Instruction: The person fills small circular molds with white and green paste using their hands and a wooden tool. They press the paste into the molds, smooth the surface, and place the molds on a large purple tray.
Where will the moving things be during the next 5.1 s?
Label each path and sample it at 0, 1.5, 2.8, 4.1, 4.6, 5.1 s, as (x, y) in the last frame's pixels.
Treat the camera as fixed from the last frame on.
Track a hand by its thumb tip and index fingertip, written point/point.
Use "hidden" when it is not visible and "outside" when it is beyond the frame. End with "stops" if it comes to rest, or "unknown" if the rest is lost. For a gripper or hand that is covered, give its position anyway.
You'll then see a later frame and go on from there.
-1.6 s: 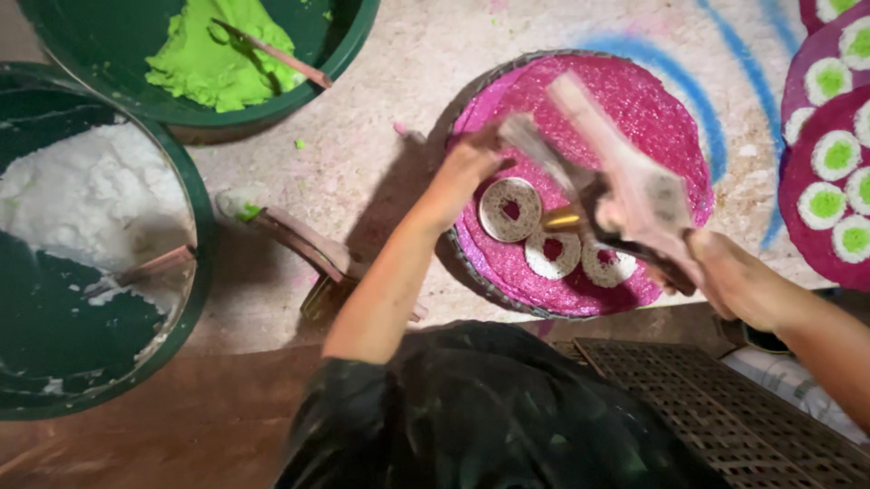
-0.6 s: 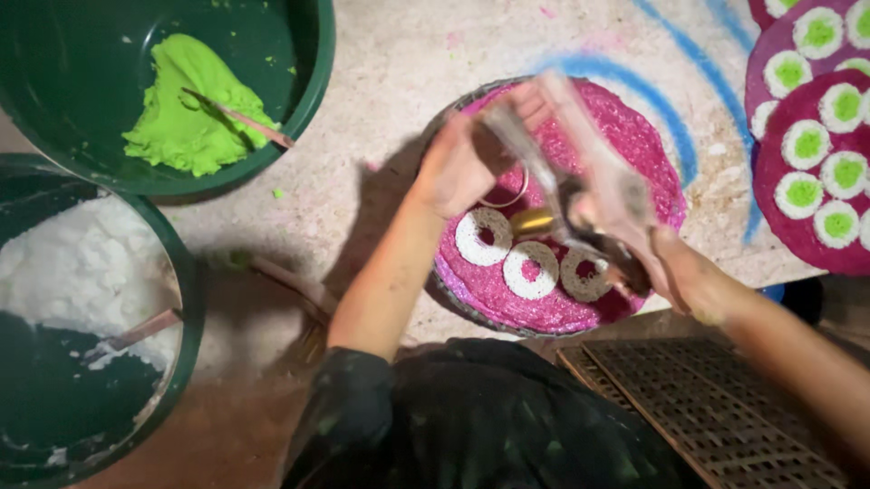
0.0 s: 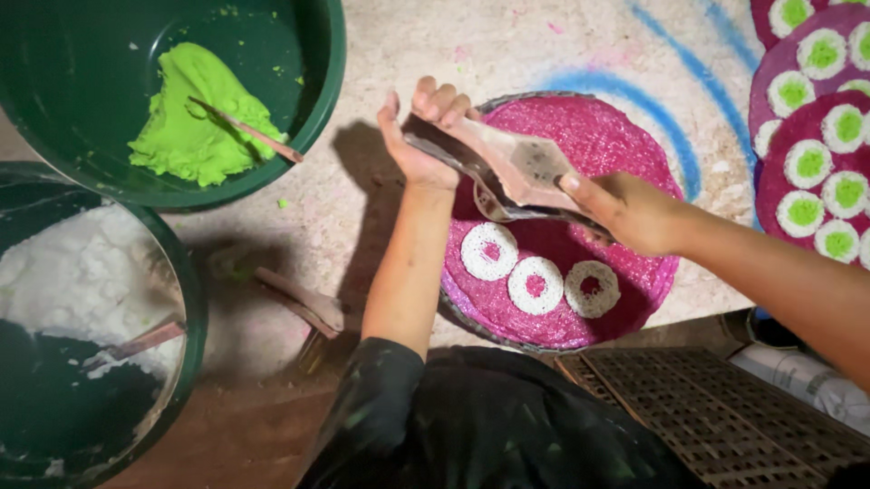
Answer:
wooden dough press with brass nozzle: (510, 170) (715, 179) (540, 125) (748, 159) (764, 202) (768, 210)
thin white ring mold: (500, 196) (514, 156) (516, 145) (533, 135) (535, 127) (545, 126)
left hand: (392, 99)/(419, 112) (519, 193)/(505, 102) (440, 45)/(462, 71) (540, 170)/(563, 143) (541, 145)/(544, 143) (539, 149)/(548, 97)
right hand: (571, 177)/(586, 233) (784, 218)/(695, 205) (591, 126)/(597, 166) (784, 211)/(705, 210) (779, 257)/(699, 246) (779, 264)/(700, 251)

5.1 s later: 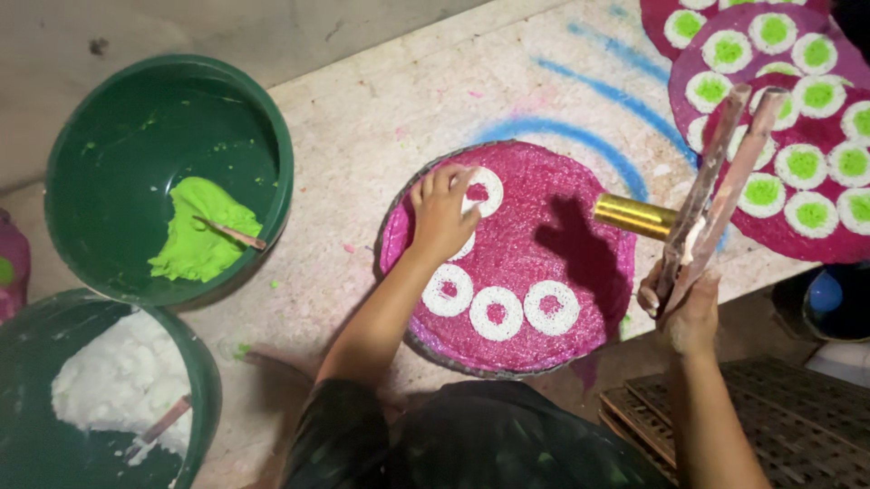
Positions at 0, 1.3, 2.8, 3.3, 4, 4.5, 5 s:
wooden dough press with brass nozzle: (700, 220) outside outside outside outside outside outside
thin white ring mold: (473, 193) (484, 238) stops
wooden spatula with white paste: (163, 422) (163, 422) (82, 426) (111, 422) (27, 427) outside (101, 445)
left hand: (480, 211)/(472, 169) outside outside outside outside outside outside
right hand: (723, 270)/(657, 271) outside/(557, 430) (67, 437)/(79, 420) (109, 435)/(107, 428) outside outside (73, 469)/(52, 457)

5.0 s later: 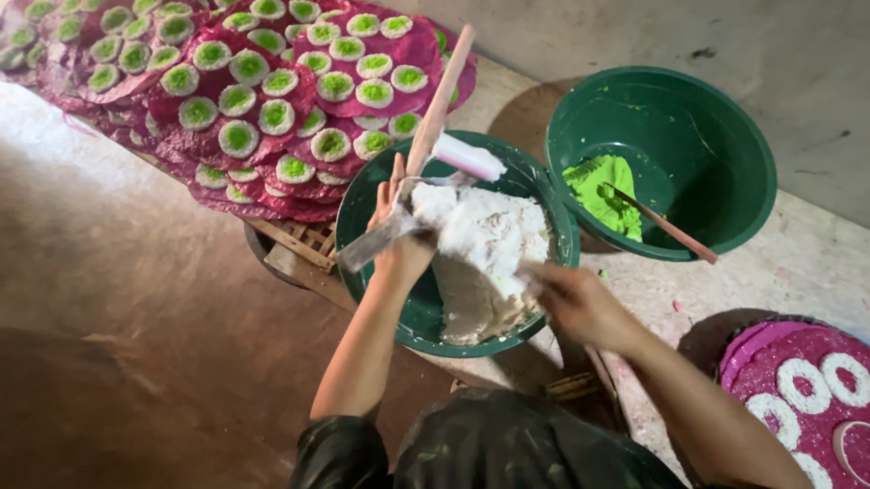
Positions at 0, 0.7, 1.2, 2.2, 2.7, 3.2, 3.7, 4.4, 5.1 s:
wooden dough press with brass nozzle: (419, 201) (463, 227) (445, 240) (434, 233) (393, 217) (418, 205) (372, 141) (657, 380) outside
thin white ring mold: (859, 452) (859, 452) (859, 452) (859, 452) (859, 452) (859, 452) (859, 452) (859, 452) (813, 443)
wooden spatula with white paste: (527, 280) (560, 216) (569, 233) (591, 222) (561, 234) (522, 238) (492, 266) (447, 273) (447, 273)
left hand: (445, 217)/(423, 180) (470, 242)/(467, 194) (463, 259)/(457, 219) (440, 248)/(437, 207) (423, 218)/(411, 191) (443, 215)/(421, 187) (403, 173)/(392, 140) (628, 416)/(661, 388) (827, 452)/(854, 430)
right hand: (539, 283)/(525, 260) (538, 240)/(517, 230) (526, 252)/(517, 240) (589, 235)/(555, 227) (562, 247)/(531, 222) (524, 245)/(521, 240) (518, 283)/(496, 262) (768, 451)/(801, 402) outside

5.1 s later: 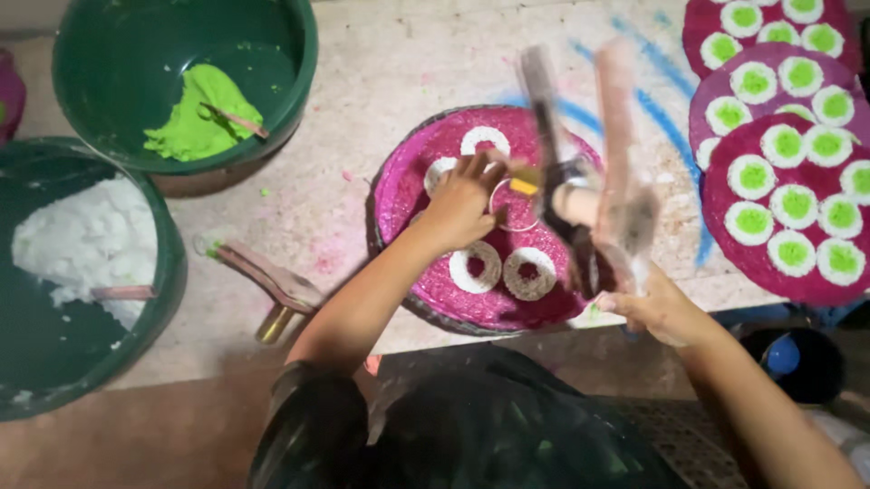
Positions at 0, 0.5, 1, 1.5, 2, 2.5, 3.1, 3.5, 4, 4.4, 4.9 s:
wooden dough press with brass nozzle: (593, 206) (650, 196) (527, 235) (527, 198) (507, 196) (498, 172) (635, 194) (674, 214) (699, 232) (598, 224) (556, 195)
thin white ring mold: (515, 204) (501, 220) (495, 224) (495, 224) (495, 224) (495, 224) (489, 215) (522, 207) (551, 213) stops
left hand: (499, 214)/(511, 178) (472, 241)/(483, 227) (422, 151)/(474, 103) (429, 126)/(442, 119) (410, 125)/(430, 128) (414, 97)/(427, 102) (500, 236)/(484, 168) (525, 241)/(517, 163) (535, 233)/(534, 228) (503, 106)/(559, 105) (474, 117)/(489, 132)
right hand: (602, 307)/(595, 235) (643, 288)/(634, 233) (605, 254)/(563, 293) (586, 207)/(585, 237) (552, 200)/(564, 262) (542, 196)/(556, 239) (700, 218)/(633, 233) (738, 243)/(650, 242) (769, 275)/(667, 265) (650, 242)/(624, 291) (607, 206)/(617, 268)

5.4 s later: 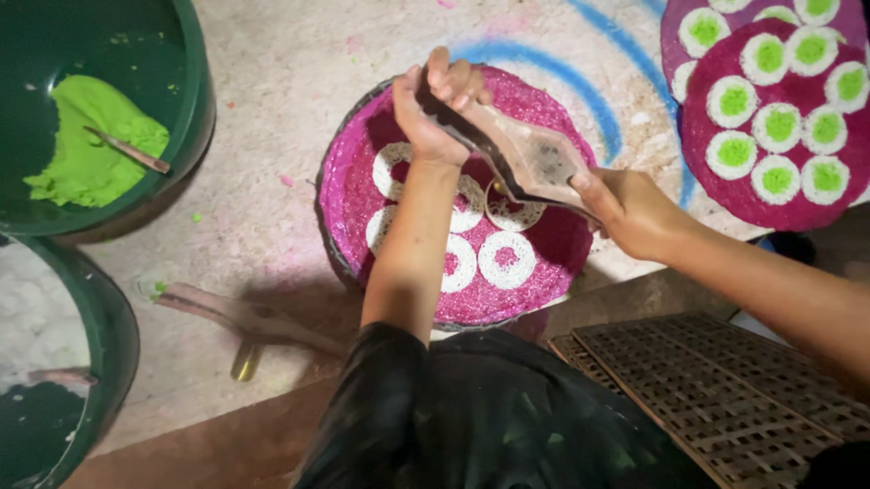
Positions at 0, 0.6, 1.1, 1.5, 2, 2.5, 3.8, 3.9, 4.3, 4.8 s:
wooden dough press with brass nozzle: (523, 160) (659, 150) (685, 163) (684, 153) (583, 155) (493, 121) (627, 107) (633, 116) (697, 150) (708, 171)
thin white ring mold: (515, 202) (515, 202) (515, 198) (503, 125) (500, 140) stops
left hand: (418, 69)/(433, 88) (531, 125)/(534, 119) (531, 228)/(515, 153) (522, 160)/(506, 105) (493, 106)/(504, 63) (353, 40)/(395, 69) (485, 96)/(482, 80) (480, 122)/(485, 99) (473, 132)/(479, 120) (499, 115)/(500, 121)
right hand: (580, 176)/(583, 212) (717, 170)/(694, 211) (758, 214)/(672, 213) (747, 202)/(666, 215) (632, 170)/(615, 221) (546, 117)/(569, 170) (685, 142)/(643, 175) (690, 159)/(635, 189) (730, 205)/(659, 206) (730, 232)/(667, 223)

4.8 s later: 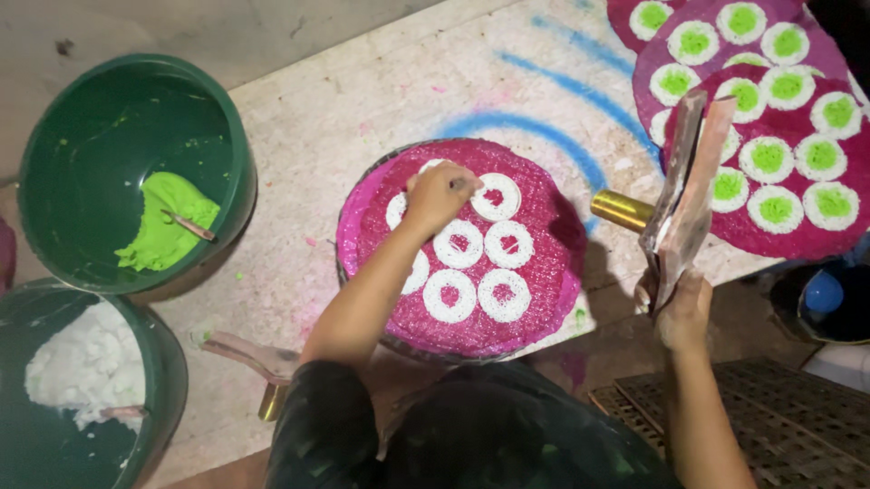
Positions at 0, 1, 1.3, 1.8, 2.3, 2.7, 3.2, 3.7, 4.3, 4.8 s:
wooden dough press with brass nozzle: (676, 217) (677, 226) (674, 232) (688, 234) (629, 188) (630, 218) (626, 302) outside outside outside
thin white ring mold: (495, 197) (493, 194) (492, 197) (543, 204) (523, 232) stops
round tray with magenta liner: (461, 249) (461, 249) (461, 249) (461, 249) (453, 257) (423, 263) (389, 300) stops
left hand: (476, 186)/(478, 190) (473, 221)/(486, 160) (491, 230)/(501, 159) (537, 230)/(555, 157) (374, 303)/(328, 278) (334, 322)/(298, 289) (305, 312)/(261, 273) outside outside outside/(140, 453)
right hand: (703, 273)/(651, 269) (705, 280)/(656, 269) (699, 283)/(647, 287) (655, 281)/(649, 285) (585, 239)/(605, 204) (560, 266)/(610, 235) (573, 340)/(578, 334) outside outside outside

